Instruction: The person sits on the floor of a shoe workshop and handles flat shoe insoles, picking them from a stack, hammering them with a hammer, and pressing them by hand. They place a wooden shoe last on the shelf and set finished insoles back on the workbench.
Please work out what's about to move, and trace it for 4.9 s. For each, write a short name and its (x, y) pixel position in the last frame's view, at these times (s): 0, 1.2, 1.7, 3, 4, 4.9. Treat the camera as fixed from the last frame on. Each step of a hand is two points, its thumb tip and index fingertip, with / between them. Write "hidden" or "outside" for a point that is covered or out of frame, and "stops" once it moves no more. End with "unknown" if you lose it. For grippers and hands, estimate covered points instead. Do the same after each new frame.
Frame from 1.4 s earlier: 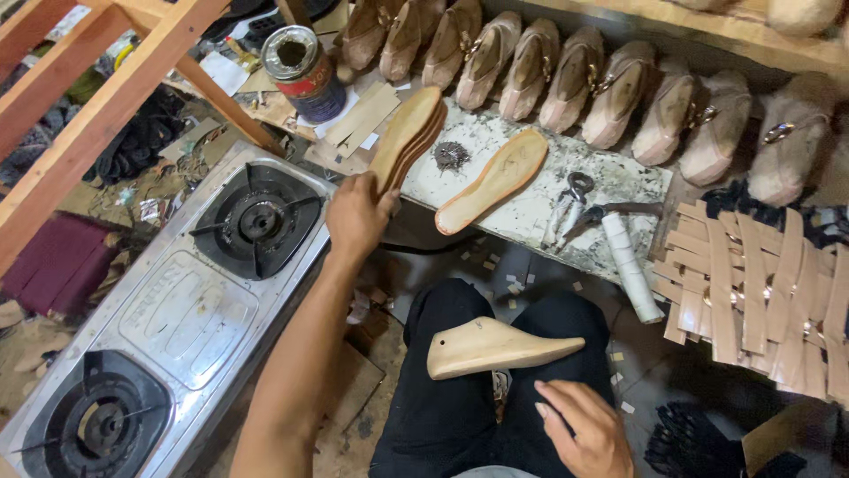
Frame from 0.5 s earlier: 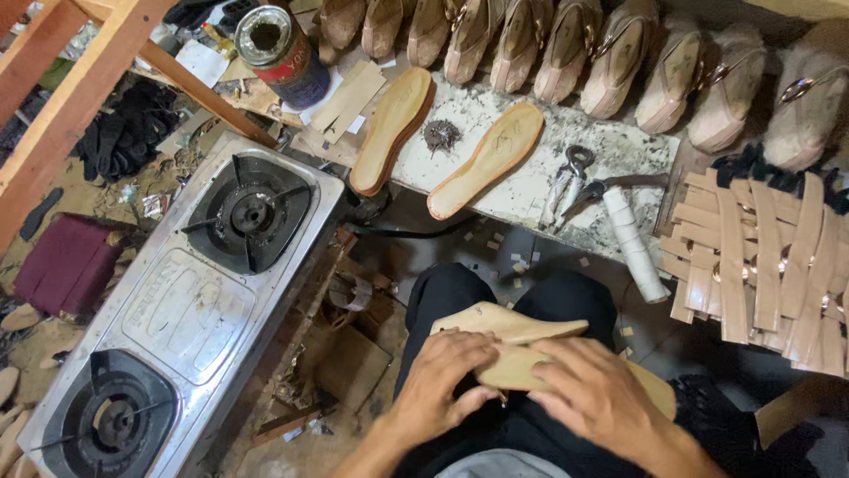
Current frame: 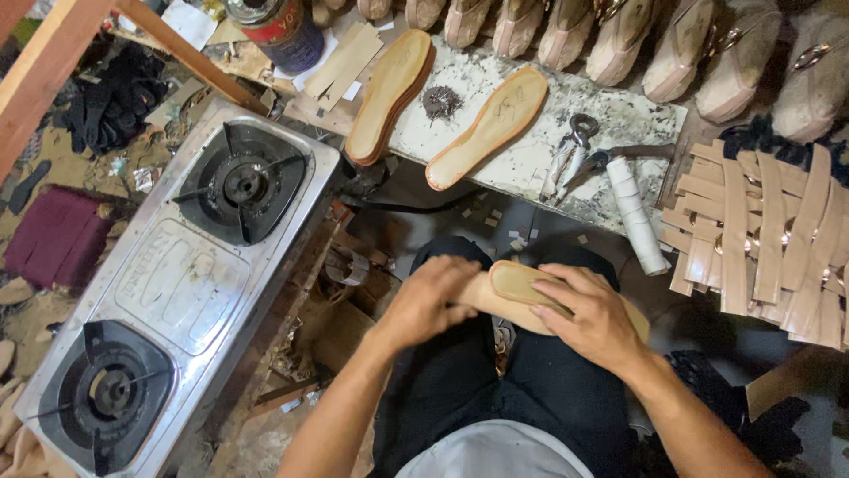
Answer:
tan insole: (557, 295) (506, 284) (488, 319) (491, 285) (482, 281) (490, 288)
left hand: (468, 314)/(473, 265) (461, 276)/(455, 257) (419, 316)/(417, 293) (441, 281)/(435, 266) (436, 275)/(430, 261) (445, 282)/(440, 267)
right hand: (539, 310)/(539, 281) (477, 302)/(468, 275) (563, 332)/(570, 290) (435, 118)/(436, 111) (459, 168)/(460, 163) (453, 268)/(458, 266)

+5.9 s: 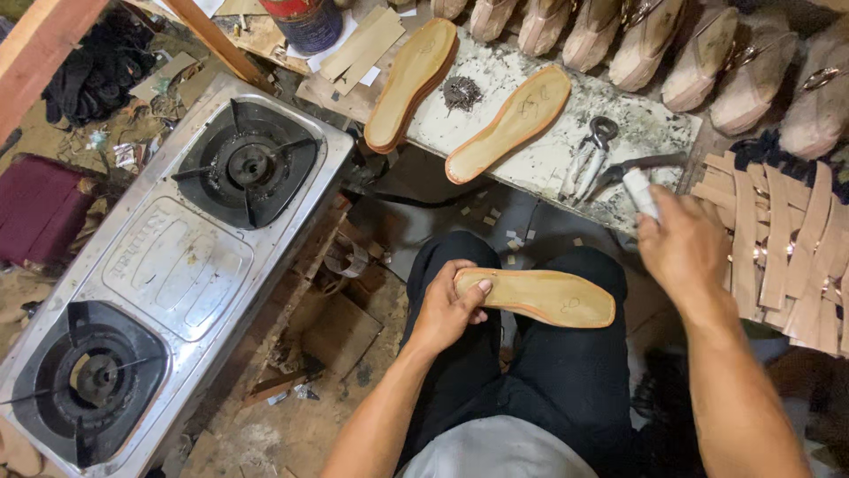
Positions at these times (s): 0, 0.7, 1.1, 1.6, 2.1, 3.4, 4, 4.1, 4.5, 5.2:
wooden shoe last: (531, 312) hidden hidden (556, 289) (574, 324) hidden hidden hidden hidden hidden
tan insole: (536, 296) (540, 294) (542, 294) (550, 314) (564, 362) (482, 322) (484, 310) (487, 310) (487, 309) (491, 314)
white-handled hammer: (645, 202) (620, 339) (577, 318) (599, 422) (583, 402) stops
left hand: (486, 283)/(479, 270) (494, 280)/(485, 268) (494, 282)/(487, 270) (490, 305)/(485, 288) (513, 387)/(513, 344) (480, 273)/(487, 262) (485, 266)/(492, 256) (489, 266)/(496, 256) stops
right hand: (639, 216)/(655, 185) (571, 339)/(580, 309) (554, 333)/(560, 305) (603, 434)/(614, 400) (595, 365)/(602, 335) (463, 90)/(463, 81) (452, 82)/(455, 76) (448, 81)/(451, 77) (456, 75)/(456, 76) (476, 69)/(473, 63)

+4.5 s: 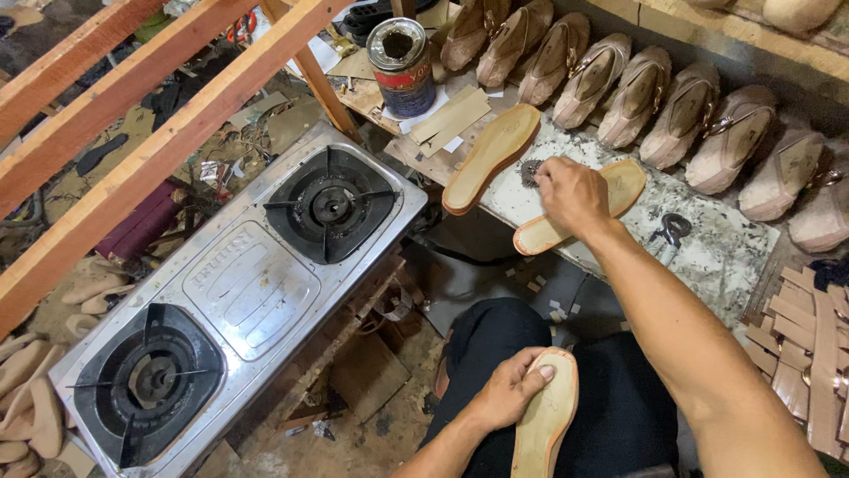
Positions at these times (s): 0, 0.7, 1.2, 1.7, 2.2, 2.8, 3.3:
tan insole: (544, 416) (549, 423) outside outside outside outside outside
left hand: (551, 370)/(556, 357) (556, 375)/(560, 360) (612, 432)/(610, 407) (626, 476)/(638, 450) (613, 466)/(619, 459) (620, 468)/(621, 457) (621, 463)/(623, 454)
right hand: (541, 177)/(541, 177) (563, 175)/(559, 168) (637, 429)/(630, 424) (630, 471)/(627, 463) outside outside outside

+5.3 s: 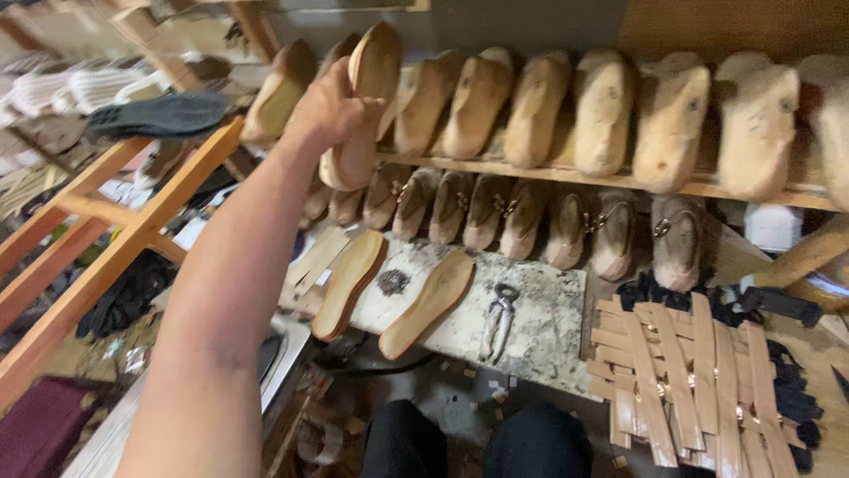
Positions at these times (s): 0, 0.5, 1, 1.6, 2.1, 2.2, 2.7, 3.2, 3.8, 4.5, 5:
wooden shoe last: (348, 126) (380, 103) (381, 61) hidden hidden hidden hidden hidden hidden hidden hidden
tan insole: (371, 100) (393, 87) (392, 58) hidden hidden hidden hidden hidden hidden hidden hidden
white-handled hammer: hidden hidden hidden (537, 371) (539, 391) stops
wooden shoe last: (424, 104) (424, 104) (411, 100) outside outside outside outside outside outside outside outside
tan insole with pen marks: (428, 304) (428, 304) (428, 304) (428, 304) (428, 304) (437, 306) (437, 304) outside outside outside outside
left hand: (385, 100)/(358, 56) (411, 86)/(381, 61) (390, 103)/(382, 70) outside (366, 424)/(351, 394) (374, 398)/(359, 366) (378, 392)/(363, 367) outside outside outside/(371, 474) outside

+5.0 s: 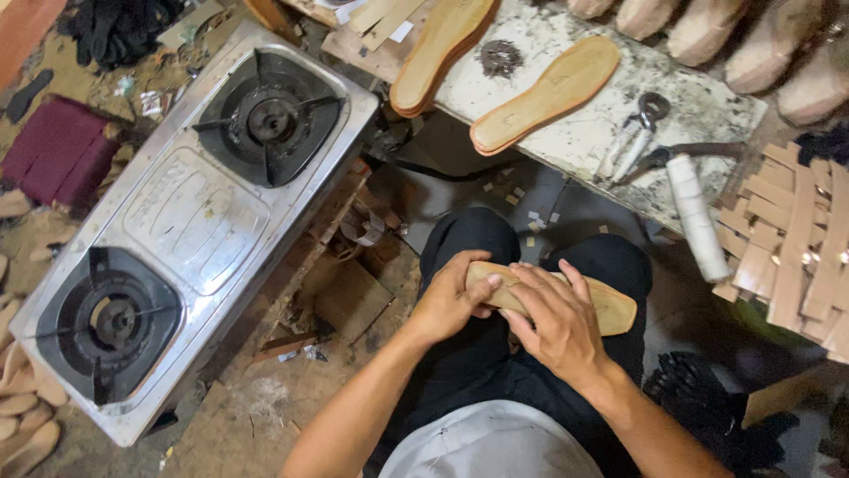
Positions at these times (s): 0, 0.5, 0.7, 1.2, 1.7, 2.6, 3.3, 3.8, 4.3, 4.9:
wooden shoe last: (495, 282) (524, 299) (521, 305) (536, 278) (539, 256) (526, 237) (532, 233) (536, 233) (542, 238) hidden
tan insole with pen marks: (550, 297) (493, 331) (478, 324) (500, 299) (540, 288) (547, 281) stops
left hand: (498, 283)/(491, 256) (453, 314)/(454, 289) (449, 316)/(451, 291) (467, 288)/(468, 267) (482, 262)/(478, 246) (474, 241)/(471, 226) (481, 237)/(478, 222) (485, 235)/(481, 223) (492, 235)/(485, 219) (487, 254)/(480, 238)
right hand: (509, 314)/(512, 283) (614, 362)/(623, 320) (604, 364)/(615, 330) (621, 313)/(643, 283) (513, 82)/(511, 70) (499, 29)/(490, 11) (491, 32)/(486, 27) (502, 13)/(494, 12) (503, 57)/(509, 62) (496, 233)/(501, 230)

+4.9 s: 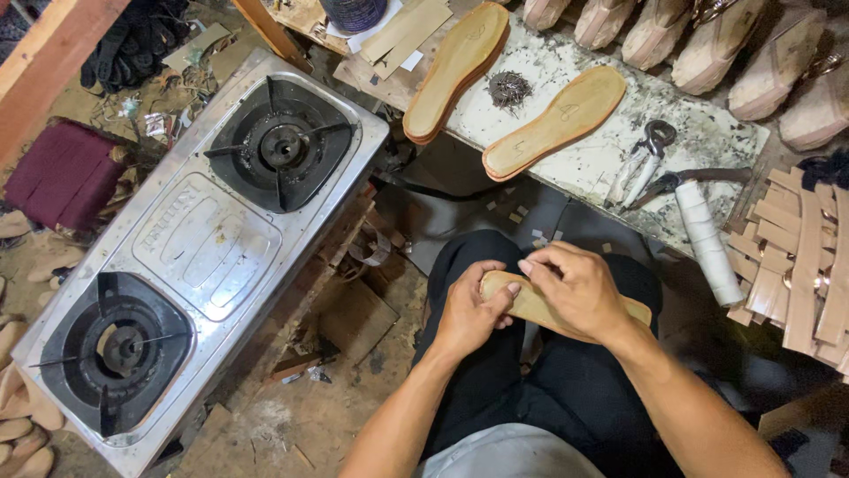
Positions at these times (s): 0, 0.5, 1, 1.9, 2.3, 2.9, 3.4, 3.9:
white-handled hammer: (700, 227) (700, 227) (700, 227) (700, 227) (705, 227) (628, 361) (612, 313) (548, 252)
tan insole with pen marks: (564, 307) (569, 312) (570, 311) (574, 317) (575, 322) (581, 308) stops
right hand: (526, 267)/(529, 263) (535, 286)/(536, 284) (535, 284)/(537, 283) (549, 301)/(553, 282) (692, 242)/(718, 210) (613, 369)/(613, 349) (600, 338)/(618, 302) (535, 282)/(549, 229)

